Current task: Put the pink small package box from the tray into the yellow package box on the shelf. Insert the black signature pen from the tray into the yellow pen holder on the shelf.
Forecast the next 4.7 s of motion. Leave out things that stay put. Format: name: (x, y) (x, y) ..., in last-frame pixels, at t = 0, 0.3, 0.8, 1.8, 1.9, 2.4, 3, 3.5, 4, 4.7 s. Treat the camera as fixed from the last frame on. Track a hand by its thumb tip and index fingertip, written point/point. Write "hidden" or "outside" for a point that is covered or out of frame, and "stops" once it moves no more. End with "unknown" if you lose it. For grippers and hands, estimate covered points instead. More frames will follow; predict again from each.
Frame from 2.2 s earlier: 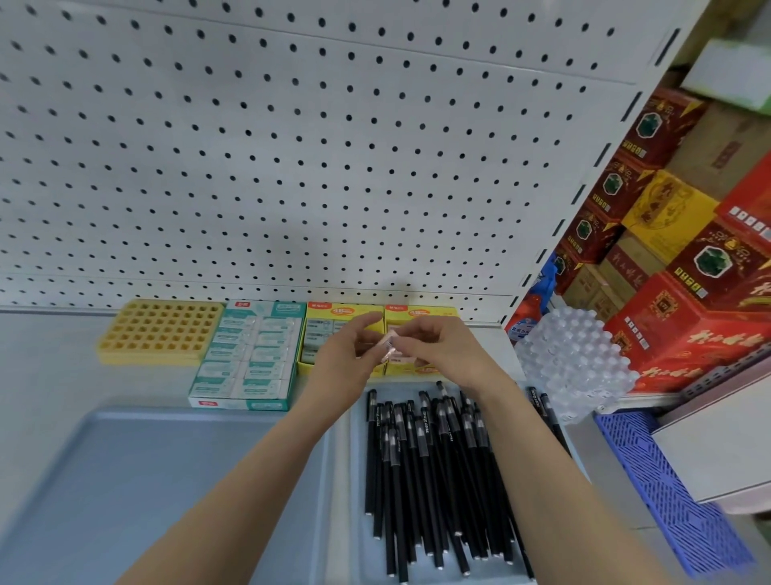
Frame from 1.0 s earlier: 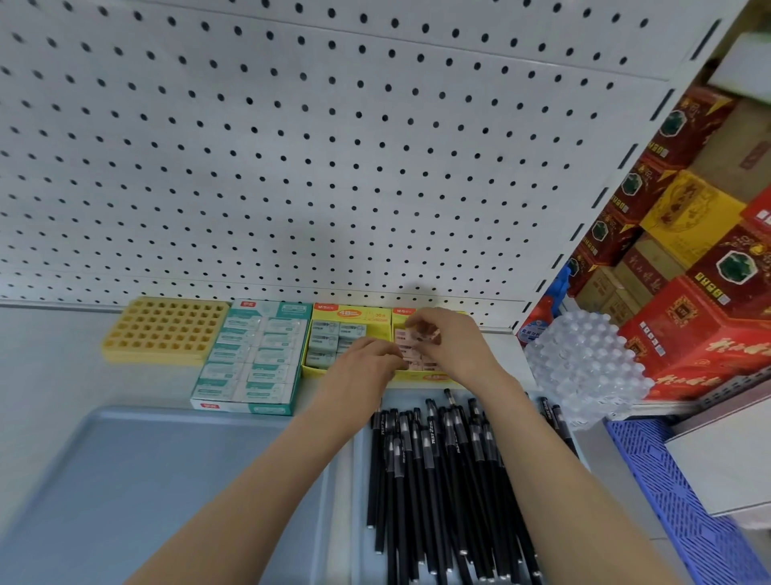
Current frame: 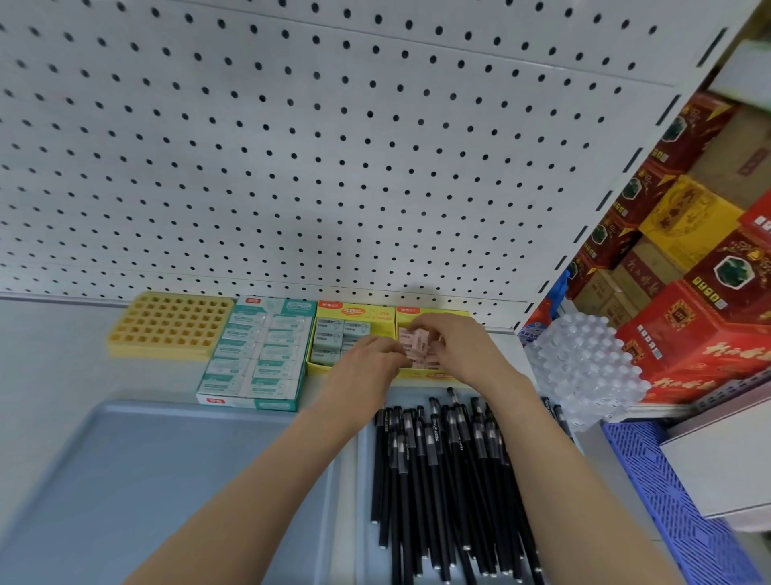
bunch of black pens: hidden hidden hidden (415, 422) (415, 421) (405, 407) (363, 370) (71, 323) (26, 311) (40, 303)
black signature pen: hidden hidden hidden hidden hidden hidden (406, 400) (62, 299) outside outside
left hand: (388, 366)/(412, 355) (389, 365)/(412, 356) (392, 367)/(411, 353) (408, 463)/(391, 413) (409, 454)/(398, 427) (427, 421)/(395, 369) (393, 393)/(371, 369) (95, 327)/(86, 315) (47, 311)/(44, 300) (70, 312)/(62, 292)
right hand: (435, 342)/(408, 330) (419, 339)/(418, 326) (424, 339)/(419, 328) (471, 425)/(461, 410) (471, 425)/(460, 410) (468, 393)/(457, 381) (393, 356)/(399, 355) (189, 263)/(198, 269) (107, 238)/(118, 234) (67, 270)/(86, 276)

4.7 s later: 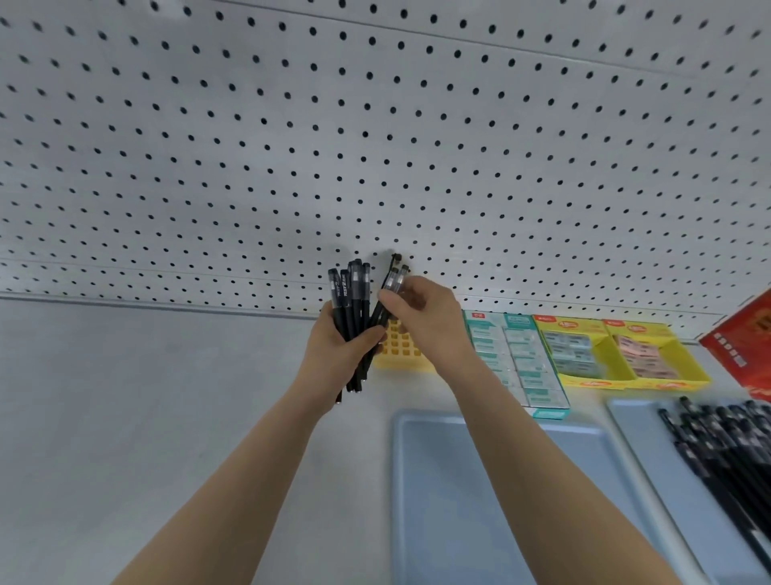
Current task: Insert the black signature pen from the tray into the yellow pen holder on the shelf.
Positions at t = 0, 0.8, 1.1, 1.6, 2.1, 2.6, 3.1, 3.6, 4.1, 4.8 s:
bunch of black pens: (349, 321) (336, 324) (341, 328) (345, 332) (343, 329) (343, 334) (349, 332) (351, 332) (351, 336) (359, 338)
black signature pen: (382, 314) (404, 276) (404, 277) (399, 284) stops
black signature pen: hidden (362, 298) (378, 302) (381, 305) (429, 284) (416, 283) stops
black signature pen: hidden hidden hidden hidden hidden (369, 310) (383, 312) (444, 284) (423, 289) (426, 287)
left hand: (380, 329)/(363, 310) (360, 330)/(345, 318) (366, 333)/(350, 322) (367, 337)/(353, 327) (366, 334)/(358, 328) (367, 337)/(357, 332) (374, 336)/(363, 331) (368, 328)/(367, 332) (362, 329)/(371, 340) (376, 339)/(378, 337)
right hand: (382, 291)/(385, 296) (407, 265)/(410, 262) (406, 266)/(417, 255) (408, 275)/(415, 279) (438, 265)/(443, 268) (421, 270)/(427, 266) (417, 276)/(427, 275) (451, 265)/(453, 268) (423, 282)/(428, 293) (454, 281)/(454, 279)

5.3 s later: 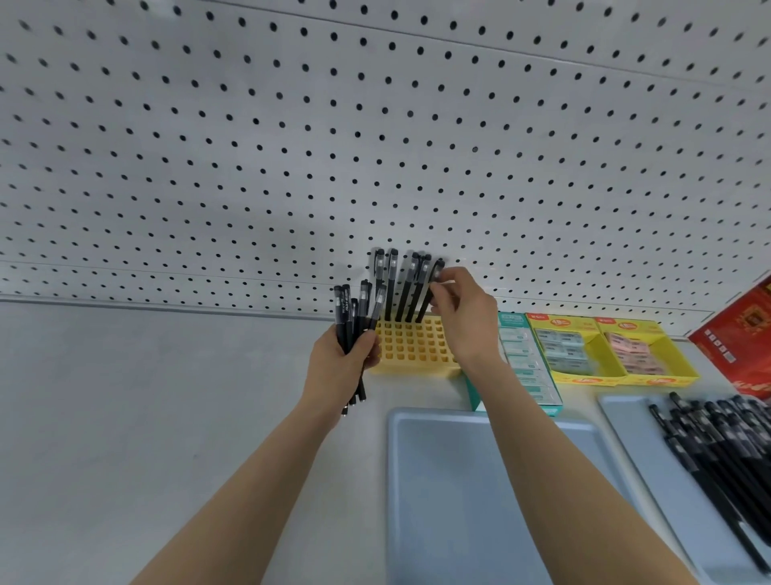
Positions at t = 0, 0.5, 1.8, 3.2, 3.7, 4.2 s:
bunch of black pens: (352, 338) (369, 337) (358, 339) (359, 334) (364, 332) (370, 330)
black signature pen: hidden (394, 325) (442, 293) (441, 293) (441, 293) hidden
black signature pen: hidden hidden (386, 316) (466, 291) (454, 292) (457, 275)
black signature pen: hidden hidden hidden hidden (398, 309) (418, 322)
left hand: (368, 334)/(374, 338) (388, 332)/(390, 333) (372, 338)/(377, 335) (375, 328)/(382, 337) (379, 332)/(388, 334) (388, 328)/(395, 333)
right hand: (435, 284)/(437, 280) (400, 306)/(403, 309) (447, 279)/(451, 275) (476, 280)/(474, 285) (459, 280)/(467, 271) (426, 299)/(425, 310)

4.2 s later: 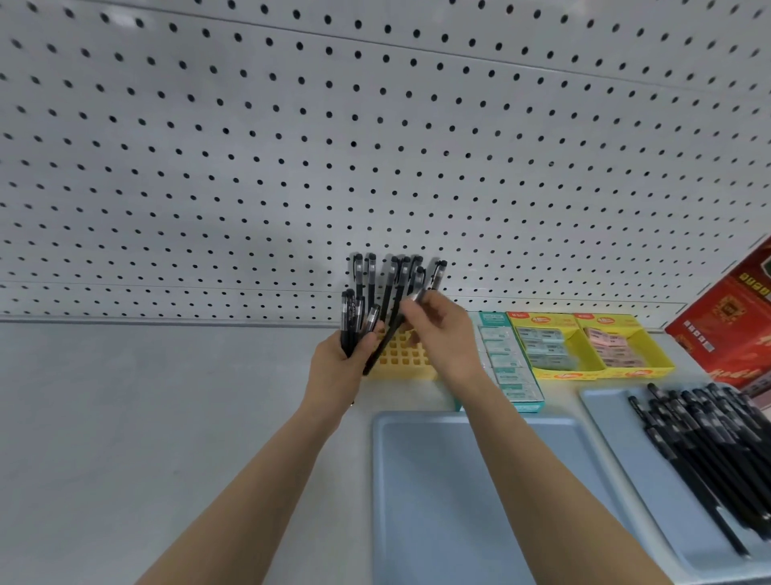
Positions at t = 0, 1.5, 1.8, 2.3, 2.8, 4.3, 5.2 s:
bunch of black pens: (352, 335) (327, 335) (299, 337) (307, 338) (309, 340) (319, 340) (342, 336)
black signature pen: (393, 326) (454, 286) stops
black signature pen: hidden (360, 336) (378, 288) (365, 292) (367, 292) hidden hidden
black signature pen: hidden hidden hidden hidden (326, 317) (381, 290) hidden
left hand: (370, 332)/(377, 337) (339, 331)/(352, 327) (313, 331)/(328, 322) (320, 339)/(326, 339) (321, 339)/(335, 326) (327, 339)/(342, 325) (355, 335)/(368, 327)
right hand: (406, 302)/(405, 314) (371, 308)/(372, 314) (388, 260)/(390, 268) (368, 264)/(375, 272) (371, 269)/(377, 274) (392, 266)/(395, 262) (379, 290)/(380, 299)

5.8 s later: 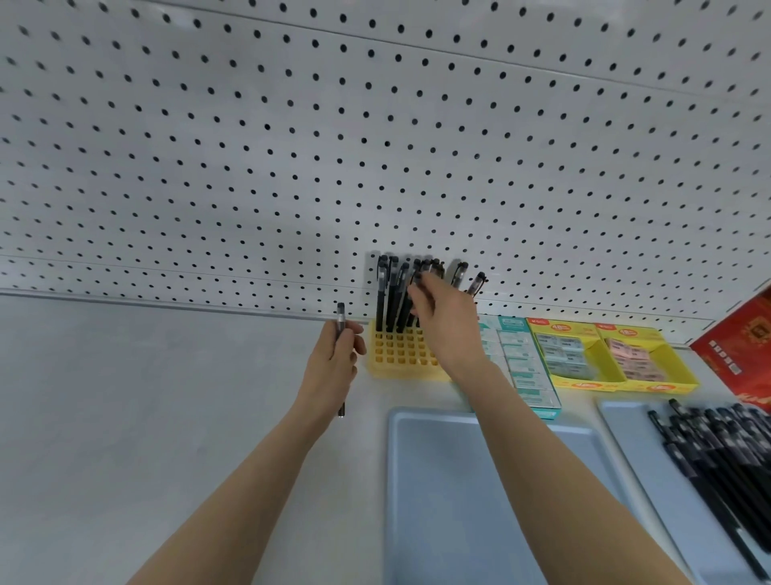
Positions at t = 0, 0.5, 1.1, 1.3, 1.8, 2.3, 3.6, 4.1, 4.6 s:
black signature pen: (341, 356) (406, 318) (425, 303) (420, 302) hidden hidden hidden hidden hidden
bunch of black pens: hidden hidden hidden hidden hidden hidden (694, 440) (713, 407) (757, 444)
left hand: (347, 332)/(363, 333) (396, 343)/(399, 324) (382, 369)/(396, 356) (381, 369)/(396, 357) (460, 383)/(465, 363) (728, 469)/(688, 412) (689, 476)/(651, 417) (715, 444)/(701, 414) (735, 453)/(732, 421)
right hand: (413, 286)/(417, 297) (408, 293)/(406, 297) (429, 279)/(430, 283) (420, 281)/(429, 292) (522, 366)/(518, 350) (756, 459)/outside (750, 487)/(754, 441) (739, 481)/(744, 436) outside

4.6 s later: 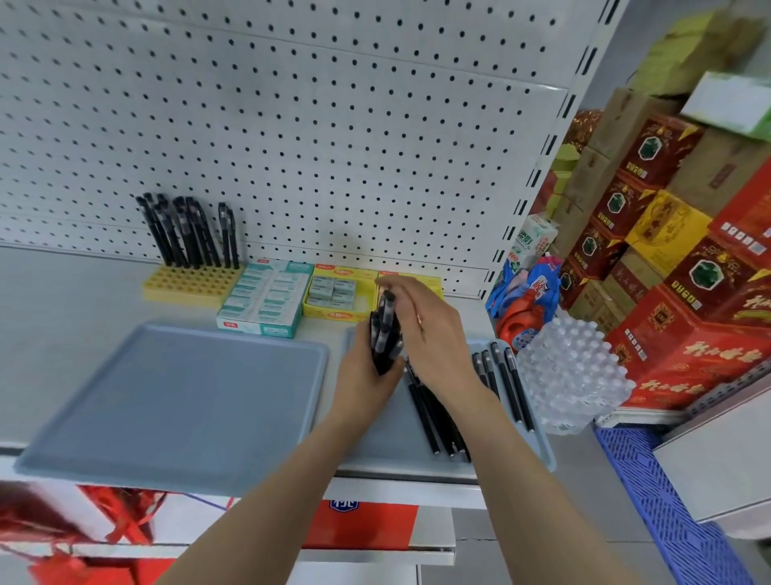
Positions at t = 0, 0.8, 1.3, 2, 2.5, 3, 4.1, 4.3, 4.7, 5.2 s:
bunch of black pens: (384, 334) (346, 330) (286, 338) (93, 293) (93, 283) (114, 284) stops
black signature pen: hidden hidden (374, 342) (199, 228) (199, 234) hidden hidden hidden hidden hidden
black signature pen: hidden hidden hidden hidden hidden (144, 261) (199, 238) hidden hidden hidden
black signature pen: hidden hidden hidden hidden hidden hidden (148, 254) (147, 262) (226, 226) (219, 243)
left hand: (403, 355)/(390, 323) (373, 336)/(366, 328) (314, 331)/(309, 321) (113, 281)/(123, 283) (103, 271)/(116, 270) (138, 276)/(144, 270) (136, 279)/(143, 278) (145, 284)/(150, 276) (141, 276)/(144, 274) (143, 273)/(149, 270)
right hand: (406, 290)/(382, 280) (407, 373)/(425, 373) (371, 312)/(377, 316) (201, 222)/(201, 223) (195, 231)/(206, 240) (148, 250)/(151, 264) (195, 226)/(212, 240) (139, 251)/(152, 263) (229, 221)/(232, 223) (218, 239)/(225, 243)

